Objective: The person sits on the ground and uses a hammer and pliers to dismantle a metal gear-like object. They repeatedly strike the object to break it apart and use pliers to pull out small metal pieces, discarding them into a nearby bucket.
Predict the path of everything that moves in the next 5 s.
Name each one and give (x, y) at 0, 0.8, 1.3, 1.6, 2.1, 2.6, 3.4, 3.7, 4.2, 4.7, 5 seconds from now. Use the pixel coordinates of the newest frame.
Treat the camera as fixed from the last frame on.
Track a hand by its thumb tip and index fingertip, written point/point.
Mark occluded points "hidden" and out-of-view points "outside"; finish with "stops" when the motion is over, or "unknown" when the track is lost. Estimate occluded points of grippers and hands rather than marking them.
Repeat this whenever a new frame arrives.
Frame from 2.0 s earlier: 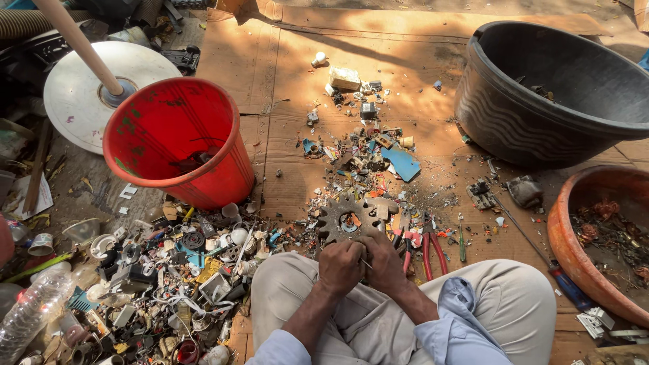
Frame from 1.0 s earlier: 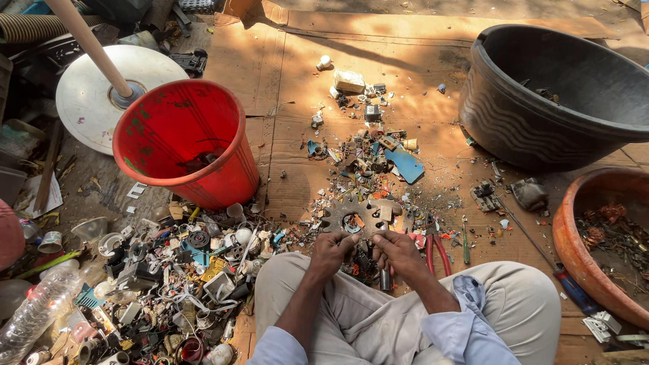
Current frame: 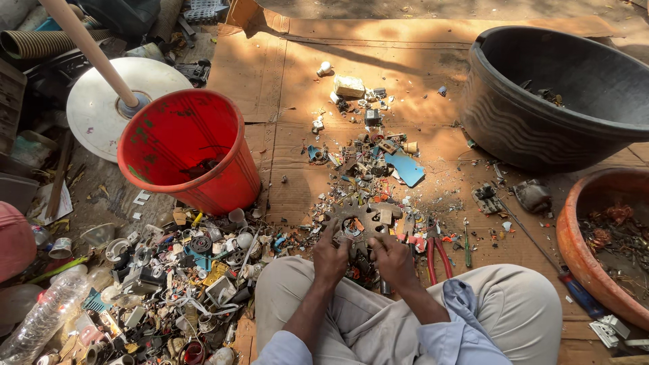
small metal scrap component: (357, 240) (361, 248) (357, 243) (355, 246) (351, 245) (339, 252) (359, 245) (362, 259) (362, 244) (360, 249) (312, 227)
left hand: (348, 236)/(337, 220) (350, 240)/(350, 253) (351, 242)/(348, 222) (352, 247)/(349, 229) (345, 234)/(347, 233) (332, 229)/(334, 227) (352, 238)/(352, 241) (357, 252)/(358, 262) (353, 237)/(352, 242) (353, 242)/(349, 251) (331, 226)/(333, 233)
right hand: (371, 241)/(369, 239) (376, 243)/(370, 245) (370, 248)/(368, 235) (360, 253)/(360, 244) (360, 260)/(355, 257) (351, 275)/(346, 264) (369, 243)/(365, 252) (367, 255)/(360, 264) (369, 240)/(368, 244) (365, 240)/(370, 238) (381, 233)/(389, 223)

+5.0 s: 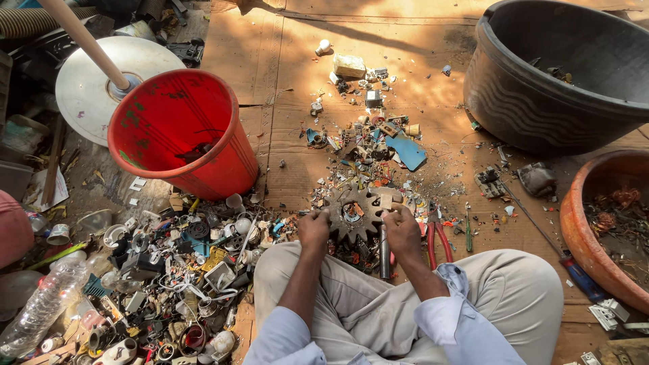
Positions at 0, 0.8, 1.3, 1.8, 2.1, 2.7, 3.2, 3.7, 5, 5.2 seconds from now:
hammer with metal handle: (384, 237) (384, 237) (384, 237) (384, 237) (384, 237) (384, 237) (379, 237) (389, 231) (357, 201) (353, 217)
small metal scrap component: (310, 213) (317, 213) (338, 223) (336, 219) (282, 215) (332, 221) (312, 215) stops
left hand: (330, 212)/(332, 219) (335, 214)/(328, 229) (332, 226)/(333, 217) (328, 222)/(334, 222) (280, 209)/(278, 204) (331, 220)/(333, 218) (311, 219)/(308, 219) (309, 218)/(307, 213) (310, 218)/(310, 217) (310, 221)/(311, 220)
right hand: (381, 219)/(389, 210) (377, 251)/(390, 237) (349, 230)/(352, 210) (341, 221)/(337, 214) (334, 225)/(332, 216) (358, 206)/(357, 200) (372, 251)/(389, 238) (381, 217)/(382, 219) (357, 219)/(362, 194) (355, 227)/(356, 204)

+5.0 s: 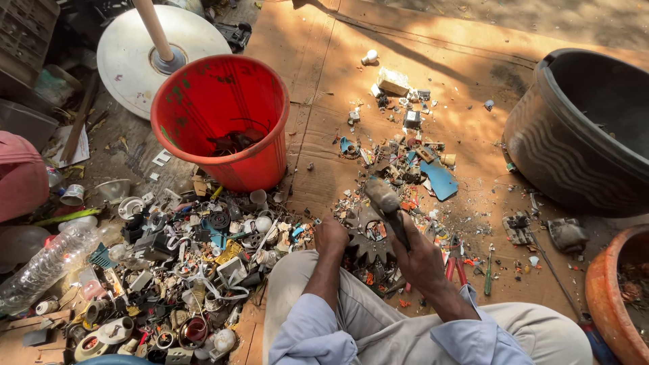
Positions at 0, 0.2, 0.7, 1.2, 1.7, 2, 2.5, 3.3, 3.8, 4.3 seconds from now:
hammer with metal handle: (396, 223) (386, 237) (408, 269) (415, 267) stops
small metal scrap component: (343, 222) (342, 225) (349, 225) (387, 241) (390, 242) (390, 247) (390, 248) (391, 249) (386, 235) (385, 231)
left hand: (336, 228)/(336, 226) (336, 230)/(335, 229) (353, 227)/(351, 226) (382, 236)/(379, 232) (384, 235)/(383, 248) (383, 235)/(394, 237) (384, 238)/(394, 239) (391, 242)/(395, 238) (381, 230)/(386, 230) (375, 227)/(381, 235)
right hand: (393, 241)/(402, 217) (386, 248)/(391, 224) (402, 249)/(413, 241) (398, 246)/(396, 244) (397, 247)/(392, 245) (403, 248)/(396, 253) (400, 248)/(393, 255) (399, 247)/(391, 245) (406, 247)/(400, 251) (414, 244)/(405, 246)

